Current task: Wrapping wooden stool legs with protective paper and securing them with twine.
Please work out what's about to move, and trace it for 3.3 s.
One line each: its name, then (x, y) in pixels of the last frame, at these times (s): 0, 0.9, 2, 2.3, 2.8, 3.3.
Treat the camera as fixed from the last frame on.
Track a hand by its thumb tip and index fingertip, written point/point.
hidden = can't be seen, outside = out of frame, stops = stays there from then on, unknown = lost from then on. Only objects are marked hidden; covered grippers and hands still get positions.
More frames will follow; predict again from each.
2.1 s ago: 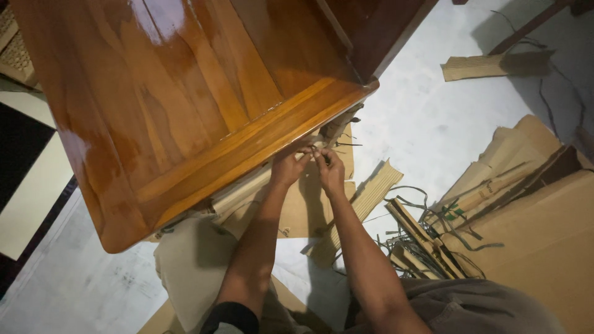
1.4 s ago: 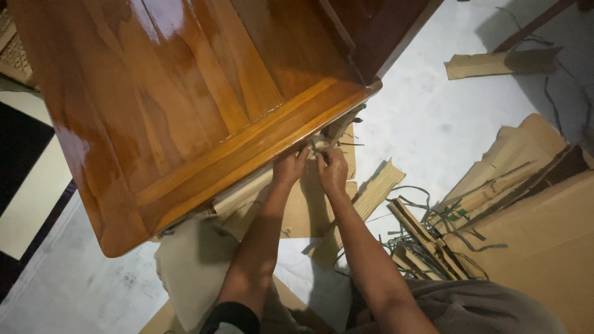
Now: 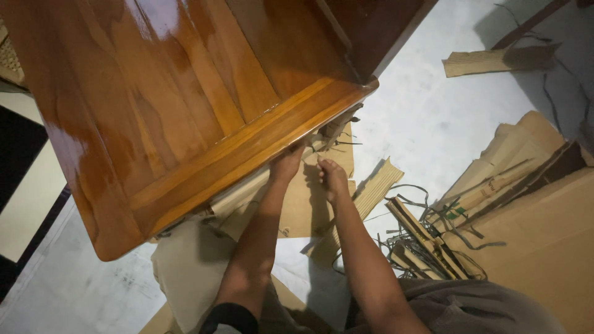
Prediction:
left hand: (299, 151)/(300, 149) (307, 157)/(301, 159) (306, 160)/(299, 156) (307, 153)/(305, 152) (301, 160)/(305, 150) (304, 158)/(302, 158)
right hand: (320, 158)/(322, 161) (313, 150)/(312, 149) stops

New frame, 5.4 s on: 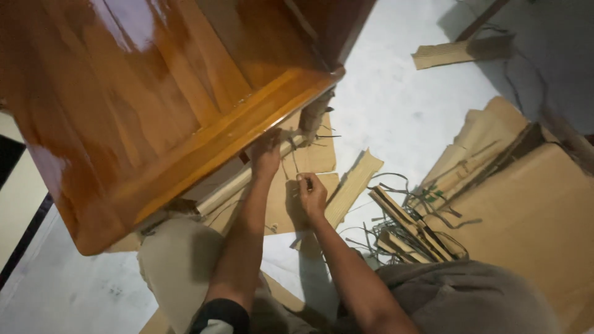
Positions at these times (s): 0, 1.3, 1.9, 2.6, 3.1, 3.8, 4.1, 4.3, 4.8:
corrugated cardboard strip: (462, 52) (462, 52) (462, 52) (483, 79) (457, 136) (395, 190) (373, 205) (367, 205) (404, 187)
corrugated cardboard strip: (343, 199) (343, 199) (343, 199) (343, 199) (343, 199) (396, 213) (402, 222) (401, 221) (445, 207)
dark piece of twine: (292, 151) (399, 196) stops
left hand: (272, 138)/(272, 132) (378, 190)/(375, 164) (388, 239)/(389, 192) (391, 231)/(400, 187) (384, 192)/(385, 166) (363, 206)/(360, 200) (374, 201)/(369, 195) (375, 195)/(368, 190) (399, 205)/(391, 196)
right hand: (300, 177)/(300, 177) (422, 157)/(423, 152) (420, 125)/(436, 113) (459, 116)/(459, 113) (445, 192)/(444, 183) (388, 244)/(389, 245) (368, 262)/(382, 247) (367, 272)/(388, 249) (386, 240)/(385, 242)

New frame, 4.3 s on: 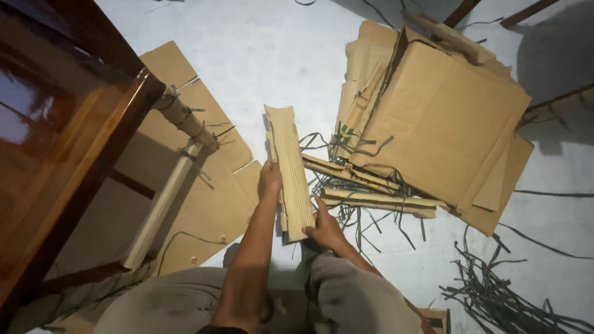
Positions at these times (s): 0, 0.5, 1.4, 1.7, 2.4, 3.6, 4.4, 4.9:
corrugated cardboard strip: (289, 172) (310, 138) (311, 98) stops
corrugated cardboard strip: (278, 173) (297, 134) hidden hidden hidden hidden hidden hidden
dark piece of twine: hidden hidden hidden (333, 161) (321, 139) (269, 146) (289, 200) (300, 212)
left hand: (277, 161)/(275, 159) (295, 158)/(291, 153) (292, 192)/(291, 187) (296, 193)/(295, 187) (318, 172)/(312, 154) (265, 207)/(266, 203) (268, 214)/(271, 212) (285, 224)/(290, 218)
right hand: (304, 231)/(314, 199) (308, 193)/(313, 195) (345, 176)/(347, 171) (334, 164)/(332, 158) (330, 141)/(326, 136) (263, 126)/(267, 119) (318, 183)/(320, 182) (314, 195)/(313, 188)

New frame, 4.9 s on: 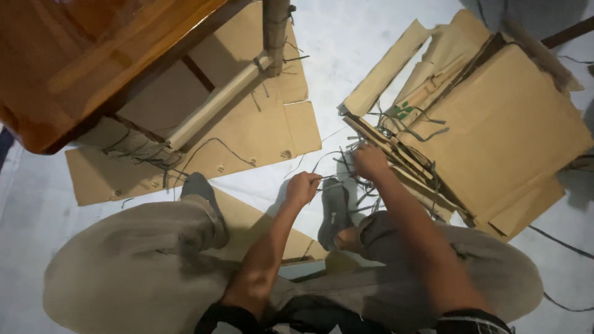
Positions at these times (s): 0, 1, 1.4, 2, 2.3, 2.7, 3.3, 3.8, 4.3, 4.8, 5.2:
dark piece of twine: (334, 177) (316, 135) (275, 133) (256, 127) (245, 109) (236, 106) (236, 105) (234, 107) (234, 101) stops
left hand: (316, 182)/(322, 179) (306, 141)/(309, 135) (285, 142)/(287, 150) (243, 129)/(243, 122) (227, 102)/(224, 94) (229, 100)/(225, 93) (222, 91)/(221, 97) (228, 95)/(229, 106) (228, 98)/(217, 95) (228, 102)/(229, 97) (228, 107)/(228, 101)
right hand: (354, 167)/(354, 160) (320, 128)/(319, 119) (295, 139)/(291, 137) (266, 119)/(267, 120) (253, 117)/(252, 117) (237, 106)/(236, 106) (238, 111)/(243, 115) (234, 108)/(237, 110) (243, 120)/(242, 121) (239, 97)/(241, 105) (230, 88)/(229, 89)

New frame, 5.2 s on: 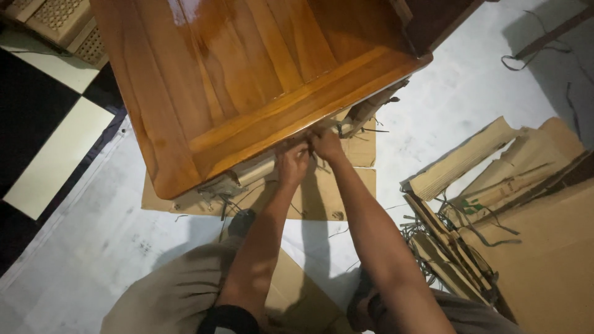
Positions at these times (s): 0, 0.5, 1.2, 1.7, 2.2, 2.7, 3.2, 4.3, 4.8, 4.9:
left hand: (306, 154)/(307, 147) (310, 151)/(311, 147) (317, 156)/(311, 157) (315, 141)/(311, 147) (318, 151)/(320, 145) (317, 145)/(323, 139) (314, 154)/(317, 151) (315, 154)/(314, 152) (305, 143)/(301, 137) (301, 145)/(301, 145)
right hand: (312, 136)/(310, 134) (337, 129)/(322, 133) (313, 160)/(312, 154) (316, 163)/(319, 162) (323, 165)/(319, 155) (319, 162)/(317, 156) (323, 153)/(324, 155) (326, 152)/(325, 152) (321, 154)/(321, 158) (321, 154)/(321, 158)

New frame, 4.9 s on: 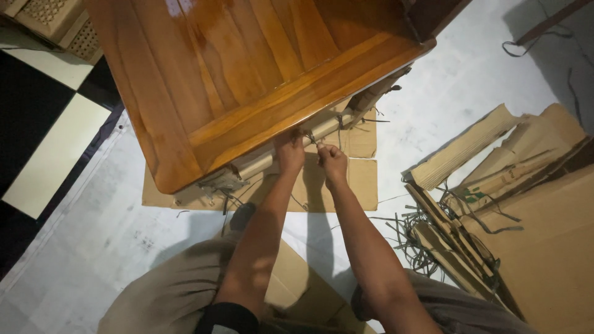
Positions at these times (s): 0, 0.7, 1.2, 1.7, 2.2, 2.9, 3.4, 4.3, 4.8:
left hand: (300, 137)/(299, 138) (306, 136)/(298, 131) (309, 133)/(307, 147) (311, 141)/(311, 136) (313, 139)/(311, 136) (312, 139)/(308, 137) (309, 139)/(309, 141) (307, 132)/(303, 128) (305, 131)/(303, 126)
right hand: (320, 146)/(320, 150) (323, 147)/(319, 150) (311, 143)/(311, 139) (317, 142)/(316, 142) (319, 143)/(320, 140) (319, 145)/(315, 144) (314, 144)/(313, 140) (315, 151)/(316, 150) (318, 162)/(318, 161)

